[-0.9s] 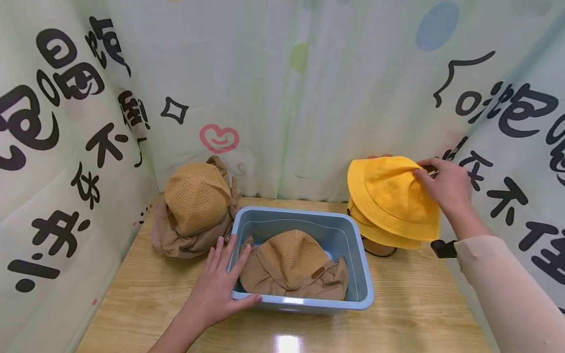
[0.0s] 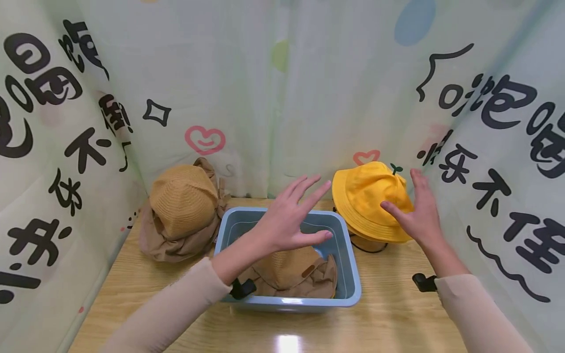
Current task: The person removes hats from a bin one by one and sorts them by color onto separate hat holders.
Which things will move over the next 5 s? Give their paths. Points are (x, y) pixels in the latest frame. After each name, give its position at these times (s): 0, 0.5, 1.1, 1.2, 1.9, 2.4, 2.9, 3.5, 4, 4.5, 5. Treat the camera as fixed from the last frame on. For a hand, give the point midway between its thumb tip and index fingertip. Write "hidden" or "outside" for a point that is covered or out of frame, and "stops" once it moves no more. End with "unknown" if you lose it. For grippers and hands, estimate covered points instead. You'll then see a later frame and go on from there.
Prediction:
left hand: (336, 209) (360, 193) unknown

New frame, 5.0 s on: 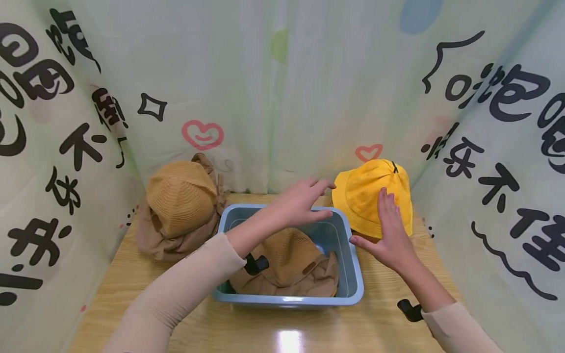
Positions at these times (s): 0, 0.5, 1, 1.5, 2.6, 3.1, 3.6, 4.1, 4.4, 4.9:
tan straw hat with brown brim: (286, 263) (286, 263) (286, 263) (286, 263) (285, 266) (285, 259) (291, 252) (291, 235) (284, 227) (258, 211)
left hand: (340, 201) (314, 224) (299, 236) (295, 245) (290, 249) (298, 234) (299, 212) (296, 200) (286, 188) (259, 165)
right hand: (371, 214) (348, 239) (339, 256) (336, 261) stops

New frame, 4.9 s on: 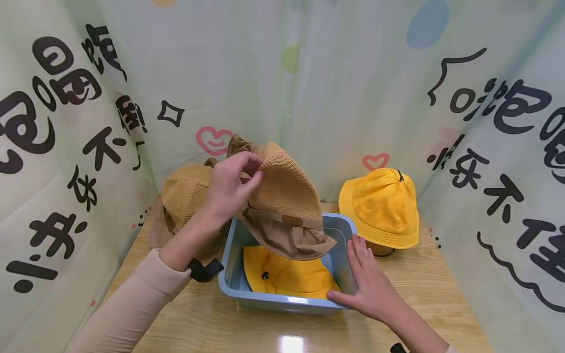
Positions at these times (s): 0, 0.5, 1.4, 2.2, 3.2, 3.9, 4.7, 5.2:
tan straw hat with brown brim: (278, 200) (251, 174) (199, 171) (194, 173) (189, 185) (185, 183) (186, 192) (188, 197)
left hand: (270, 168) (231, 140) (185, 134) (180, 137) (185, 141) (172, 139) (167, 150) (172, 154)
right hand: (344, 265) (344, 263) (344, 261) (259, 175) (203, 151) (218, 145) (226, 160) (229, 166)

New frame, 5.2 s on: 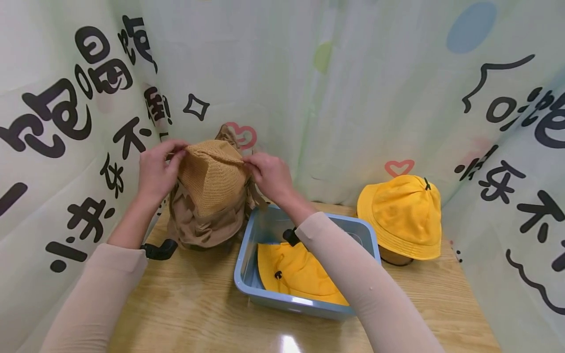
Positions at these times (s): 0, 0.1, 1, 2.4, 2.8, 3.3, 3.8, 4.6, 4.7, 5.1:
left hand: (197, 148) (197, 150) (199, 154) (228, 171) (226, 172) (225, 180) (219, 184) (207, 175) (208, 175) (204, 180)
right hand: (252, 163) (251, 165) (250, 168) (234, 163) (234, 163) (237, 168) (239, 170) (237, 166) stops

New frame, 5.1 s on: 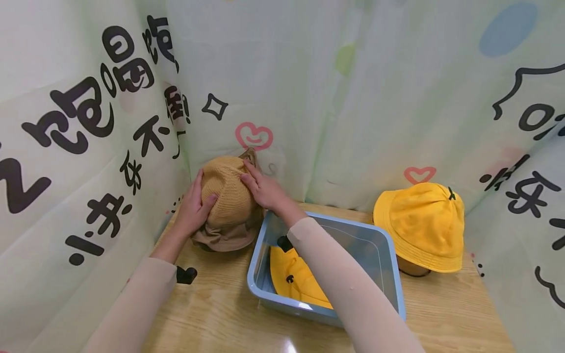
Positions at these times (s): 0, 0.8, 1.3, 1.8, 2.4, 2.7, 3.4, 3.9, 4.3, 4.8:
left hand: (219, 180) (236, 177) (237, 185) (240, 182) (241, 182) (239, 185) (250, 194) (267, 226) (279, 249) (290, 263)
right hand: (252, 167) (245, 182) (242, 188) (242, 185) (241, 188) (238, 189) (279, 196) (297, 209) (309, 221) (324, 237)

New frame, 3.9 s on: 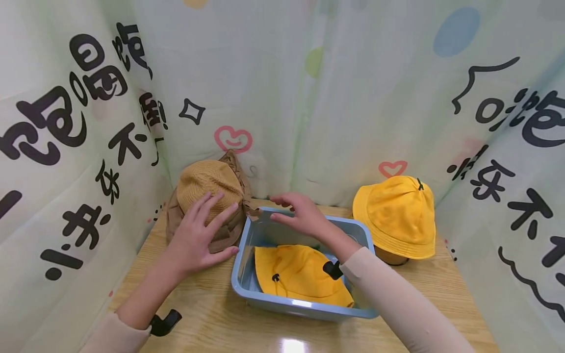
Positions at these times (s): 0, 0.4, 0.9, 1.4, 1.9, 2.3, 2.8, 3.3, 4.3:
yellow bucket hat: (300, 275) (300, 275) (300, 275) (300, 275) (300, 275) (301, 274) (301, 272) (300, 273) (326, 226)
left hand: (246, 226) (260, 247) (272, 260) (277, 264) unknown
right hand: (278, 207) (290, 219) (305, 234) (314, 242) (320, 247) (317, 251) (318, 254) (314, 252) (350, 202)

